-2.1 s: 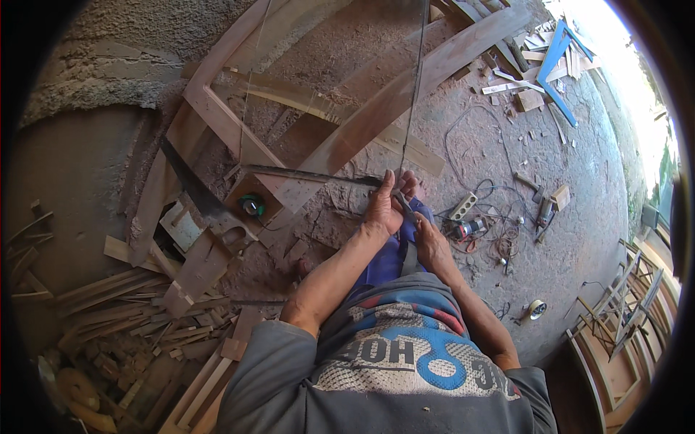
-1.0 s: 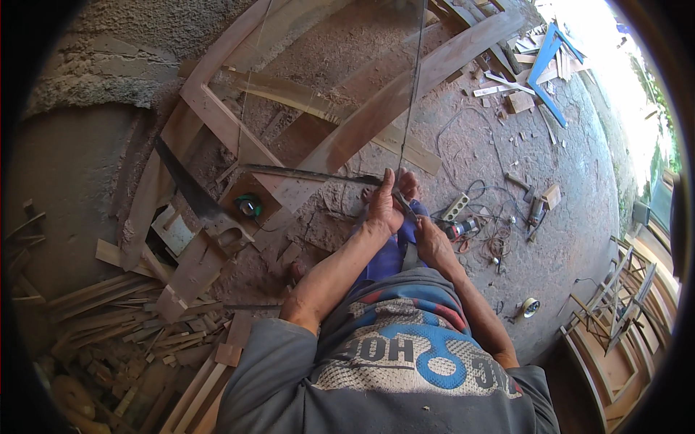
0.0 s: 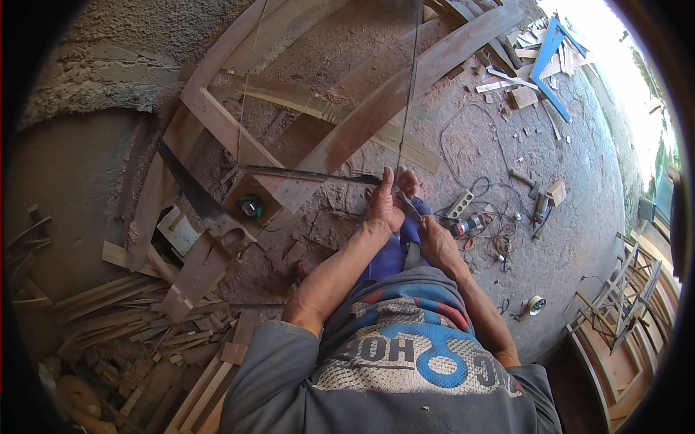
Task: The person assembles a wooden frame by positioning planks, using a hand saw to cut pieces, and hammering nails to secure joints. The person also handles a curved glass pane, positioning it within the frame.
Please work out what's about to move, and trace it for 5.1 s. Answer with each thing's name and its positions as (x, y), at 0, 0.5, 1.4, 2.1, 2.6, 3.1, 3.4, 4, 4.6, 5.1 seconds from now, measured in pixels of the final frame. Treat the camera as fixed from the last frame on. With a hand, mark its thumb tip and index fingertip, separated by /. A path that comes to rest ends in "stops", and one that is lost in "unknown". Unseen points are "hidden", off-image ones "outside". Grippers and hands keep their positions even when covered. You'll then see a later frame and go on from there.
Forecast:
right hand: (422, 224)/(423, 224) (415, 231)/(417, 217) (415, 228)/(415, 216) (418, 226)/(416, 219) (413, 226)/(411, 217) (411, 226)/(411, 218) (413, 227)/(412, 219) (410, 227)/(410, 216) (413, 226)/(413, 219) (423, 220)/(421, 209)

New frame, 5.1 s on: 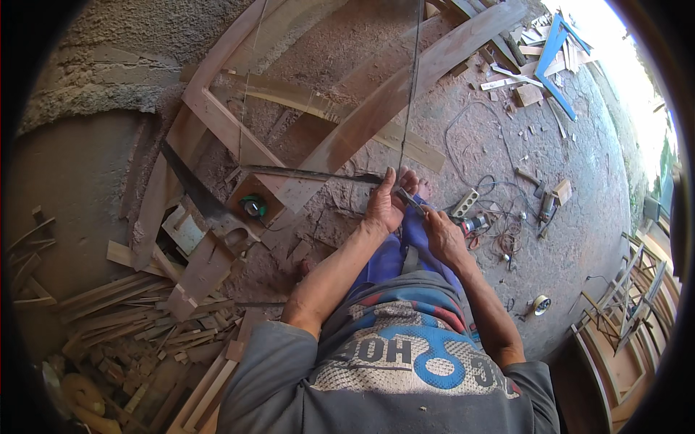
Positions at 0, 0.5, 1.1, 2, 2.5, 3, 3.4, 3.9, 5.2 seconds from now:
metal pliers: (415, 204) (415, 201) (415, 201) (401, 211) (404, 212) (401, 210) (397, 212) stops
right hand: (427, 220)/(425, 209) (429, 217)/(426, 206) (429, 216)/(425, 205) (404, 232)/(406, 217) (407, 234)/(409, 222) (406, 232)/(409, 216) (396, 239)/(403, 218) (389, 239)/(397, 219) (394, 237)/(404, 217)

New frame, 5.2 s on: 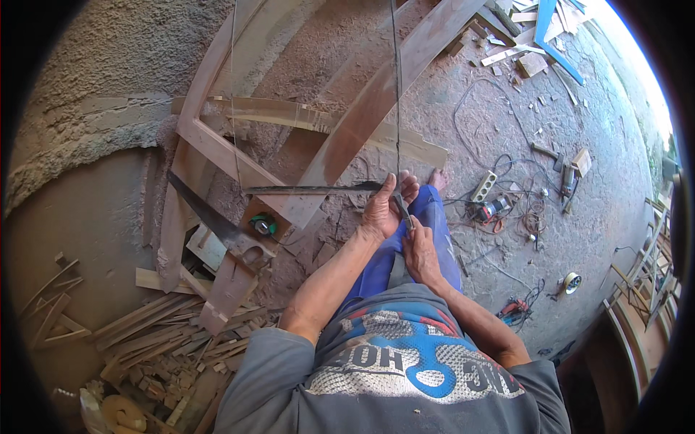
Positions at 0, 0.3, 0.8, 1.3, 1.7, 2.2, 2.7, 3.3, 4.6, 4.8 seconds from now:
metal pliers: (404, 214) (404, 213) (406, 214) (406, 214) (412, 211) (427, 207) (498, 214) (514, 249) (539, 144) (544, 139)
curved glass pane: (315, 95) (315, 95) (315, 97) (315, 96) (315, 94) (302, 32) stops
left hand: (390, 177)/(403, 176) (390, 176)/(404, 175) (390, 177)/(404, 175) (389, 176)/(404, 175) (390, 176)/(405, 175) (394, 196)/(409, 196) (430, 189)/(443, 198) (535, 55)/(537, 63) (500, 133)/(484, 126) (495, 144)/(476, 139)
right hand: (406, 239)/(414, 216) (407, 238)/(413, 217) (409, 239)/(414, 217) (412, 235)/(413, 218) (421, 232)/(420, 218) (434, 232)/(435, 216) (495, 227)/(496, 225) (514, 257)/(514, 255) (543, 142)/(541, 146) (550, 137)/(548, 139)

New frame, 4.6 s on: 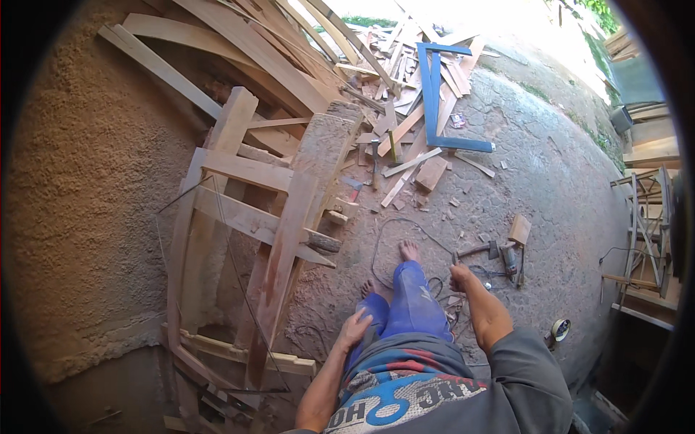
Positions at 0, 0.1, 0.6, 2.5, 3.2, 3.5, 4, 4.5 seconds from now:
metal pliers: (455, 259) (459, 251) (466, 209) stops
curved glass pane: (206, 293) (206, 293) (206, 293) (220, 284) (212, 291) (205, 309) (194, 325) (179, 303)
left hand: (372, 316)/(366, 306) (374, 323)/(365, 316) (374, 331)/(368, 331) (198, 328)/(201, 330) (192, 328)/(196, 333) (182, 339)/(188, 343) (182, 382)/(190, 384) (170, 377)/(179, 375)
right hand: (448, 268)/(449, 271) (456, 257)/(457, 257) (481, 221)/(484, 215) (255, 257)/(265, 252) (247, 252)/(252, 260) (245, 253)/(252, 259) (221, 242)/(231, 254) (198, 148)/(208, 162)

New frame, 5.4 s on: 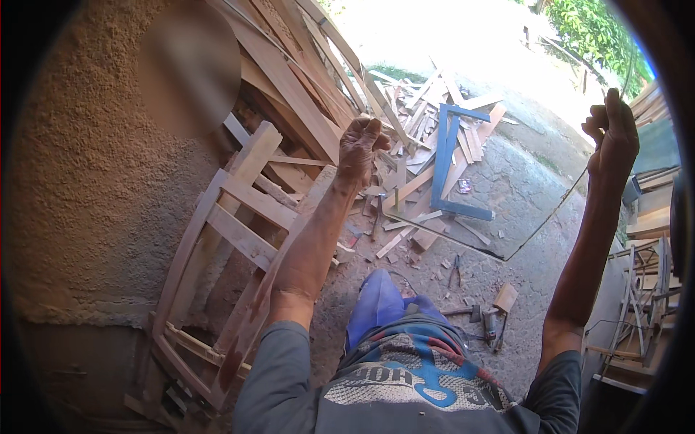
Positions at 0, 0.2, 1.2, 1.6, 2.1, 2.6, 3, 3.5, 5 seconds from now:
curved glass pane: (489, 136) (490, 103) (348, 59) (342, 86) (337, 105) (326, 96) (316, 113) (312, 111) (309, 127)
left hand: (374, 123)/(375, 124) (394, 109)/(395, 111) (328, 142)/(329, 142) (320, 165)/(320, 166) (317, 177)/(317, 179) (318, 174)/(318, 177) (317, 189)/(316, 191) (319, 184)/(319, 188) (295, 188)/(286, 178)
right hand: (608, 91)/(601, 94) (590, 65)/(586, 68) (395, 83)/(397, 86) (382, 105)/(383, 108) (376, 118)/(377, 123) (366, 112)/(369, 116) (352, 113)/(355, 117) (348, 111)/(352, 115) (442, 254)/(443, 253)

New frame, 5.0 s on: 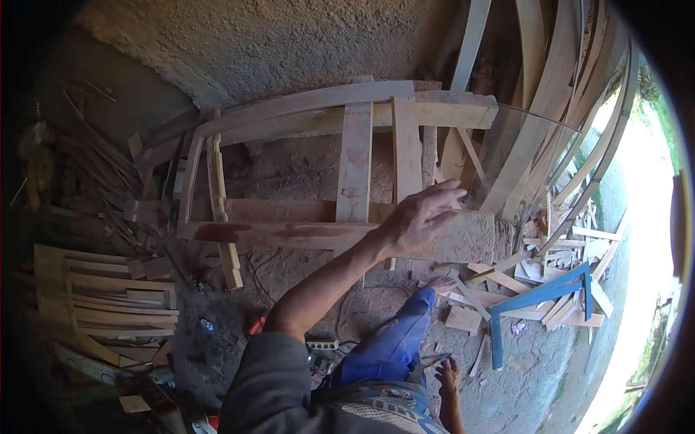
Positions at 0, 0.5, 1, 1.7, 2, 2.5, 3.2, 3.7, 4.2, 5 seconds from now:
curved wooden frame: (299, 168) (299, 168) (296, 178) (311, 180) (326, 177) (318, 192) (316, 190) (310, 182) (304, 177) (304, 180)
notched pale wooden plank: (219, 201) (219, 201) (219, 201) (219, 201) (232, 200) (227, 194) (225, 190) (219, 167) stops
flat wide wooden plank: (354, 174) (354, 174) (354, 174) (354, 174) (354, 174) (354, 174) (354, 174) (354, 174) (361, 169) (368, 157)
left hand: (455, 216)/(459, 191) (227, 267)/(223, 257) (195, 220)/(193, 215) (225, 198)/(221, 184) (219, 174)/(218, 177) (217, 181)/(210, 177) (243, 273)/(253, 277) (245, 259)/(257, 259) (268, 237)/(291, 235) (270, 234)/(293, 234)
right hand: (446, 361)/(448, 357) (427, 305)/(429, 296) (431, 245)/(436, 234) (436, 171)/(455, 175) (437, 162)/(448, 181) (446, 181)/(441, 192) (439, 165)/(439, 178) (418, 148)/(421, 162) (413, 183)/(427, 181) (366, 259)/(363, 265)

